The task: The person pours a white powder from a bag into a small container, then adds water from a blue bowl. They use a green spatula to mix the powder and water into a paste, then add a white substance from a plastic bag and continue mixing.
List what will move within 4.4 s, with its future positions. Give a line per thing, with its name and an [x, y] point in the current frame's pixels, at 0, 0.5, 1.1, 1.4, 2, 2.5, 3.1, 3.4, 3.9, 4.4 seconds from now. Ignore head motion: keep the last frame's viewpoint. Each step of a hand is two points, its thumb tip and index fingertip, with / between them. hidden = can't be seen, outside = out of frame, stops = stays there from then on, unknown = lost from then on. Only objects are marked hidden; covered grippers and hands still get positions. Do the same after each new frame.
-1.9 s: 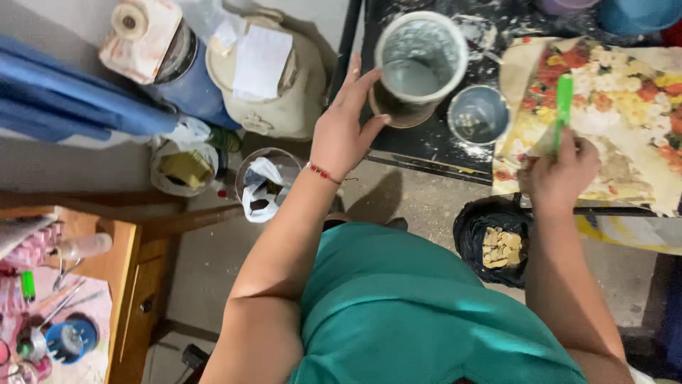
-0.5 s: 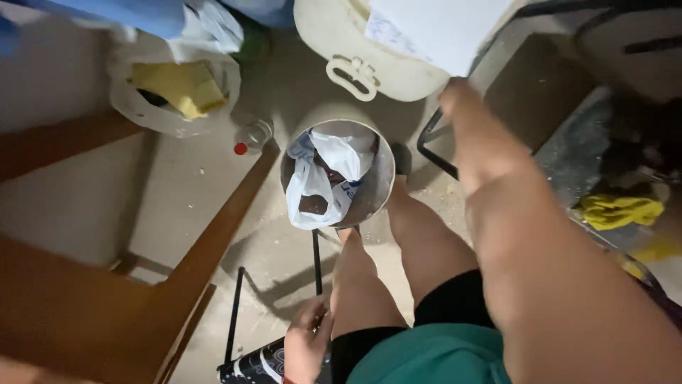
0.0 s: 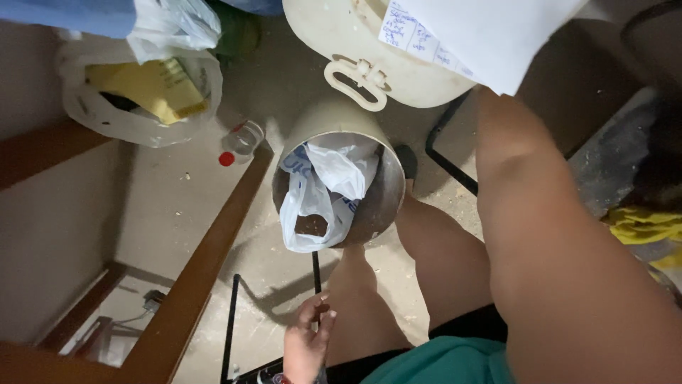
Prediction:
silver powder bag with blue print: hidden [479, 178] hidden hidden hidden outside hidden hidden hidden hidden
left hand: [331, 314]/[326, 296] outside unknown
right hand: [476, 80]/[478, 71] [528, 175]/[536, 167] unknown

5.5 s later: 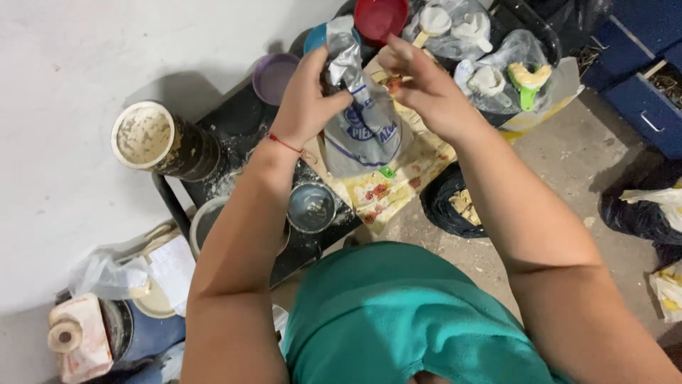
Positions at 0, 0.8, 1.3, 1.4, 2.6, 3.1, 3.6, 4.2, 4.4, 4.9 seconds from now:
silver powder bag with blue print: [360, 115] [367, 115] [368, 118] [367, 112] [394, 83] [319, 147] [288, 142] [268, 152] [260, 149] [250, 154]
left hand: [352, 87]/[348, 54] [337, 114]/[334, 100] [330, 105]/[328, 110] [286, 111]/[291, 122] unknown
right hand: [394, 92]/[389, 37] [399, 43]/[408, 42] [407, 42]/[413, 60] [427, 29]/[429, 42] [391, 159]/[378, 133] [390, 179]/[357, 130] [359, 154]/[360, 94] [337, 160]/[333, 94] [333, 162]/[326, 87] [318, 169]/[297, 79]

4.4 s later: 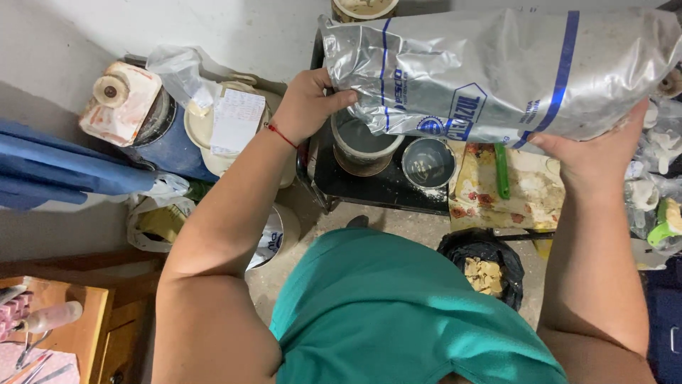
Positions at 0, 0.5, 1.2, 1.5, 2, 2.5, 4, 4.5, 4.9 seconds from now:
silver powder bag with blue print: [496, 75] [488, 71] [465, 64] [459, 64] [452, 66] [447, 65] [509, 85] [525, 104] [562, 131]
left hand: [354, 95]/[353, 96] [350, 102]/[349, 101] [342, 110]/[342, 108] [342, 112]/[341, 107] [337, 112]/[338, 103] [335, 109]/[336, 102] [387, 52]/[365, 63] unknown
right hand: [539, 137]/[621, 71] [534, 131]/[639, 41] [510, 117]/[616, 24] [503, 121]/outside [507, 105]/outside [511, 86]/outside [592, 124]/[603, 99] [566, 176]/[523, 152] [560, 203]/[519, 163]

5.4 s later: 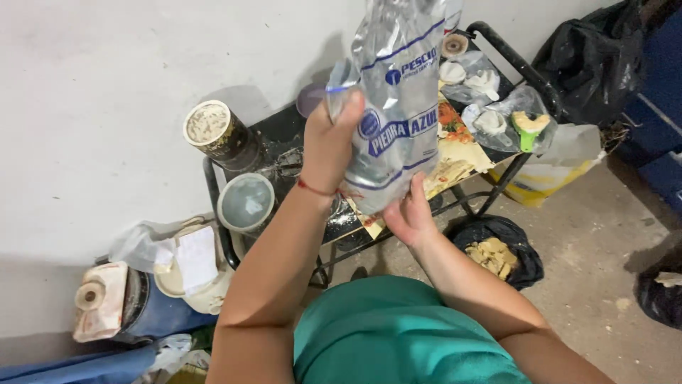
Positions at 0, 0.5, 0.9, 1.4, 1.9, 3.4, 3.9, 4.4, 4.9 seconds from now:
silver powder bag with blue print: [396, 112] [419, 129] [428, 123] [435, 131] [442, 160] [232, 306] [202, 370] outside outside
thin rubber band: hidden hidden hidden hidden hidden hidden [257, 300] outside outside
left hand: [365, 102]/[357, 113] [406, 85]/[382, 114] [435, 75]/[406, 91] [456, 140]/[446, 101] [455, 140]/[450, 135] [206, 289]/[168, 291] [172, 363]/[148, 370] outside outside
right hand: [425, 169]/[388, 160] [450, 143]/[490, 72] [446, 98]/[434, 102] [452, 88]/[436, 98] [487, 110]/[468, 102] [425, 140]/[423, 137] [264, 286]/[253, 282] outside outside

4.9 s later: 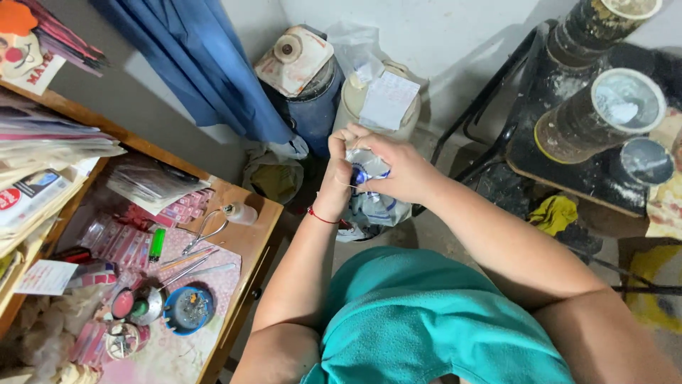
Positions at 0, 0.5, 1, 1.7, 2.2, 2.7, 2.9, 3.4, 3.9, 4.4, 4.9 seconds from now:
silver powder bag with blue print: [373, 190] [367, 166] [397, 169] [396, 174] [377, 161] [374, 173] [380, 171] [417, 181] [425, 138] [425, 138] hidden
thin rubber band: [355, 186] hidden hidden [402, 150] hidden hidden hidden hidden hidden hidden hidden
left hand: [336, 163]/[355, 137] [354, 200]/[362, 216] [372, 141]/[383, 109] [427, 174]/[418, 125] [397, 147]/[387, 120] [404, 163]/[385, 151] [400, 155]/[385, 147] [385, 171]/[376, 176] [383, 191]/[380, 191] [397, 192]/[400, 183] [578, 155]/[577, 133]
right hand: [357, 189]/[354, 147] [377, 154]/[397, 119] [389, 166]/[396, 139] [423, 159]/[398, 115] [418, 174]/[412, 131] [369, 183]/[382, 155] [383, 161]/[392, 169] [419, 172]/[424, 174] [415, 159]/[417, 163] [433, 210]/[442, 215] outside

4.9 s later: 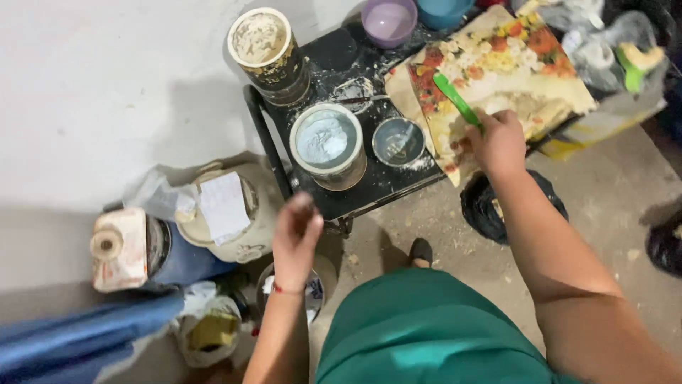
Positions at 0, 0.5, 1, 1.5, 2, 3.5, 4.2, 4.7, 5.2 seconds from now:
green plastic spatula: [458, 101] [463, 96] [485, 69] [373, 125] [399, 130] [383, 140] [422, 108] [432, 118] [381, 138]
white-rimmed mixing container: [326, 140] [325, 138] [327, 136] [352, 143] [364, 134] [362, 139] [356, 136] [348, 135] [360, 140]
left hand: [323, 219]/[309, 200] [346, 168]/[318, 165] [338, 179]/[312, 170] [350, 181]/[328, 162] [367, 170]/[344, 151] [367, 174]/[348, 156] [362, 174]/[341, 156] [355, 170]/[333, 153] [365, 177]/[345, 157]
right hand: [472, 130]/[476, 119] [476, 116]/[491, 104] [509, 87]/[517, 72] [376, 129]/[371, 123] [415, 110]/[409, 112] [388, 128]/[385, 127] [444, 86]/[440, 88] [441, 124]/[431, 118] [386, 128]/[382, 128]

